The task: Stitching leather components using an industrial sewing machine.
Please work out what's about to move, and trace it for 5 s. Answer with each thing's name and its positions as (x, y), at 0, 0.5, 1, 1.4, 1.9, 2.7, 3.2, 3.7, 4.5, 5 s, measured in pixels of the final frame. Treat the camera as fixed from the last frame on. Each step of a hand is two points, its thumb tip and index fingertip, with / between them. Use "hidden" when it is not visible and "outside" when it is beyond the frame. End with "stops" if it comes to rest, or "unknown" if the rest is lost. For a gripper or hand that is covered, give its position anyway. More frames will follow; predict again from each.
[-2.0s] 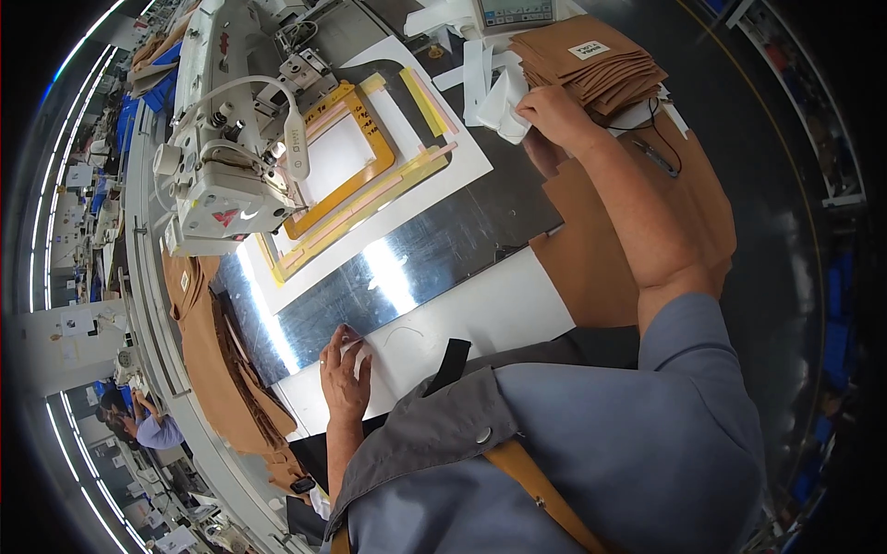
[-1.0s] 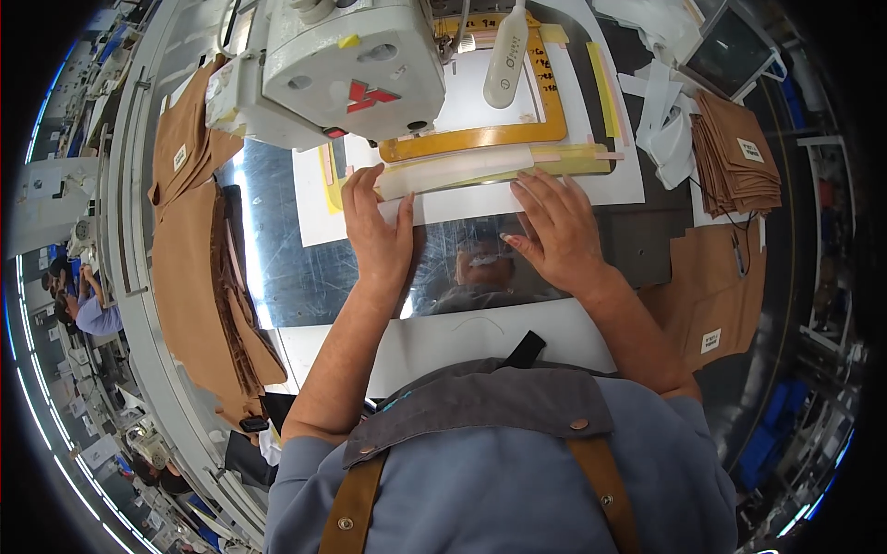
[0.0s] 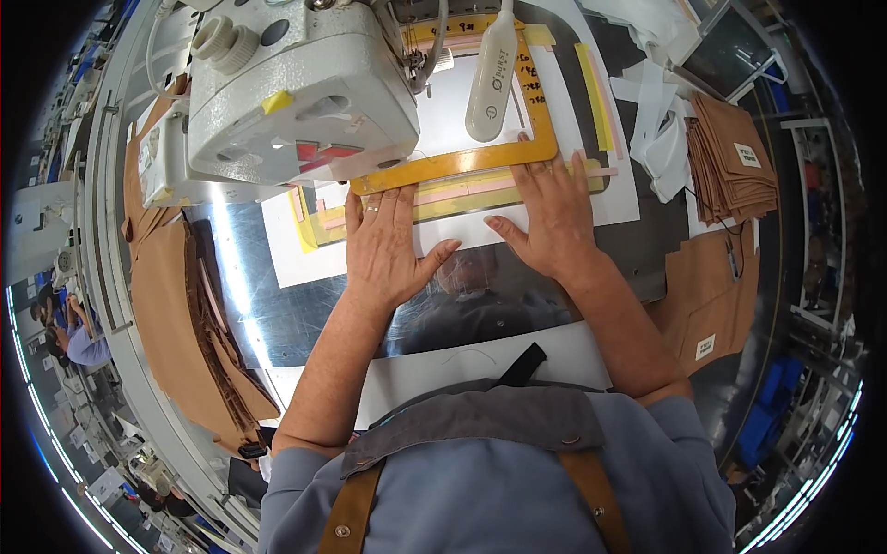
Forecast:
large brown fabric panel: (173, 325) (173, 325) (173, 325) (192, 339) (202, 336) (415, 316) (410, 314) (451, 300) (467, 295) (467, 278)
left hand: (458, 241)/(408, 176) (468, 227)/(410, 165) (281, 226)/(250, 215) (190, 256)/(186, 255) (266, 308)/(267, 301) (483, 374)/(470, 322) (524, 374)/(537, 337) (373, 310)/(336, 279) (351, 256)/(326, 259) (345, 206)/(334, 214)
right hand: (491, 217)/(516, 157) (510, 195)/(534, 137) (538, 162)/(582, 120) (547, 155)/(582, 118) (555, 170)/(558, 145) (507, 298)/(518, 273) (498, 296)/(519, 279) (603, 244)/(612, 241) (555, 223)/(563, 209) (549, 164)/(561, 171)

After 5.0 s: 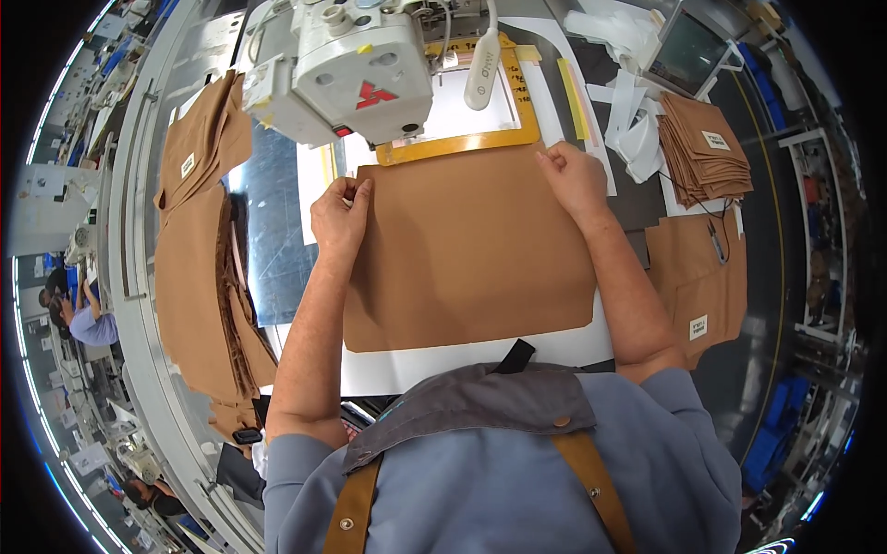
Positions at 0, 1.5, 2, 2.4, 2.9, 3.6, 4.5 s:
large brown fabric panel: (468, 249) (483, 118) (482, 106) stops
left hand: (368, 183)/(358, 192) (285, 139)/(281, 130) (347, 202)/(318, 172) (385, 213)/(346, 172) (383, 217)/(346, 174) (374, 211)/(334, 171) (370, 207)/(337, 170)
right hand: (538, 155)/(549, 163) (503, 10)/(510, 13) (552, 154)/(562, 122) (566, 131)/(577, 108) (544, 68)/(549, 48) (563, 174)/(580, 137) (562, 177)/(576, 137)

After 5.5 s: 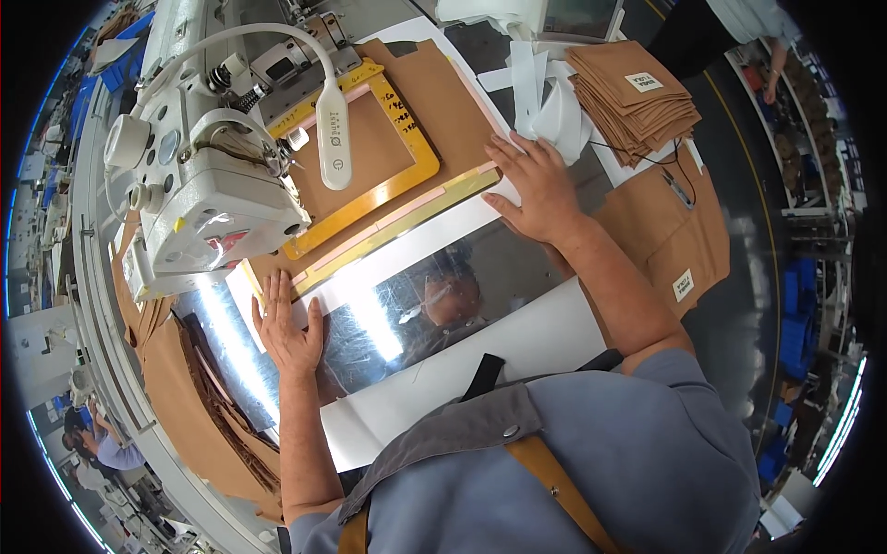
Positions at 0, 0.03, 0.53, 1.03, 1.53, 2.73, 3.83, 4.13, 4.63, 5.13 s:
left hand: (312, 300)/(282, 271) (311, 300)/(282, 271) (301, 304)/(279, 275) (287, 296)/(267, 275) (292, 295)/(275, 274) stops
right hand: (487, 195)/(492, 148) (487, 195)/(492, 148) (468, 207)/(469, 158) (458, 200)/(456, 158) (460, 202)/(458, 157) (476, 194)/(472, 153) (480, 191)/(485, 142) unknown

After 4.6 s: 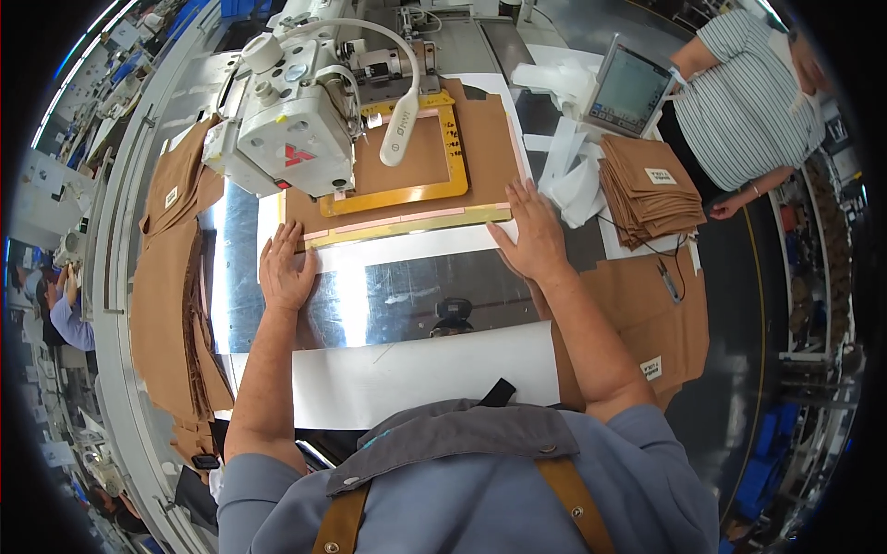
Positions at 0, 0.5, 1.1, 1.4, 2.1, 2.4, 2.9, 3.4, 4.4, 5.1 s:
small brown labeled pocket piece: (649, 169) (649, 169) (649, 169) (649, 169) (649, 169) (649, 169) (653, 164) (650, 164) (491, 247) (510, 252)
left hand: (307, 246)/(297, 219) (309, 246)/(299, 221) (309, 247)/(303, 225) (306, 244)/(297, 218) (295, 242)/(291, 227) (290, 244)/(287, 232) (290, 243)/(286, 229) (292, 240)/(288, 226) (436, 270)/(427, 252) (448, 284)/(437, 266)
right hand: (493, 223)/(512, 183) (500, 221)/(514, 184) (504, 217)/(517, 179) (500, 216)/(516, 179) (497, 221)/(509, 188) (592, 192)/(601, 177) (635, 188)/(637, 184) (642, 183)/(639, 179) (460, 241)/(462, 221) (478, 204)/(482, 199)

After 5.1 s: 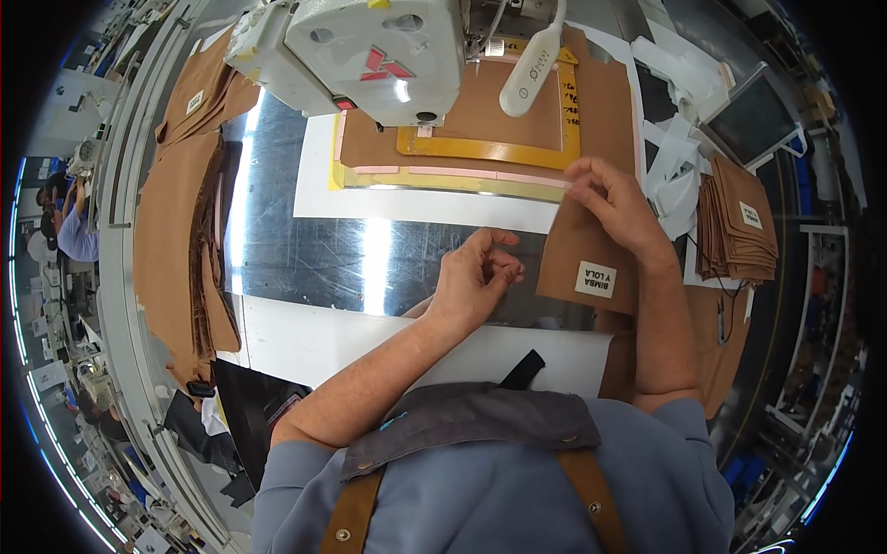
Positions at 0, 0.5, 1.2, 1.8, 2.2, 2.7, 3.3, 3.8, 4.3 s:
small brown labeled pocket piece: (593, 252) (648, 301) (523, 137) (491, 109) (480, 111) (485, 111) stops
left hand: (519, 270)/(509, 245) (583, 337)/(588, 288) (468, 167)/(479, 186) (433, 180)/(430, 146) (437, 183)/(423, 143) (439, 176)/(430, 139) (435, 177)/(429, 141) (435, 172)/(428, 141) (452, 179)/(441, 138)
right hand: (574, 189)/(578, 182) (653, 265)/(655, 262) (511, 82)/(510, 79) (478, 58)/(468, 62) (465, 67)/(457, 62) (452, 77)/(452, 65) (450, 77)/(450, 54) (435, 116)/(448, 84) (436, 116)/(450, 79)

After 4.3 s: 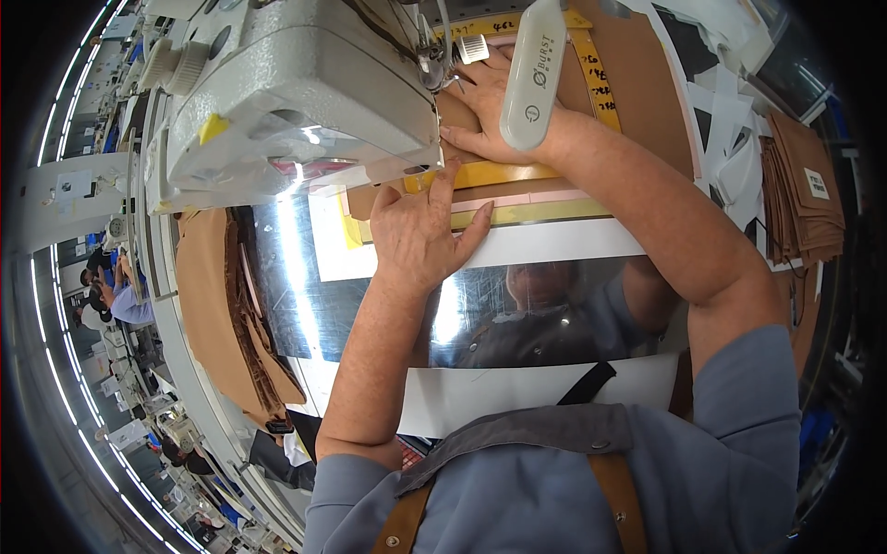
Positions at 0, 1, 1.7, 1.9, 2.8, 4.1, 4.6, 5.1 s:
small brown labeled pocket piece: (502, 111) (510, 102) (519, 118) (518, 134) (525, 193) (528, 205) stops
left hand: (482, 203)/(457, 158) (501, 197)/(463, 152) (502, 214)/(471, 175) (501, 235)/(474, 187) (497, 306)/(469, 268) (483, 231)/(454, 172) stops
right hand: (444, 132)/(449, 80) (455, 119)/(470, 90) (457, 132)/(453, 79) (463, 135)/(460, 97) (476, 206)/(460, 155) (574, 152)/(585, 140) (581, 145)/(591, 138) (589, 142)/(600, 138)

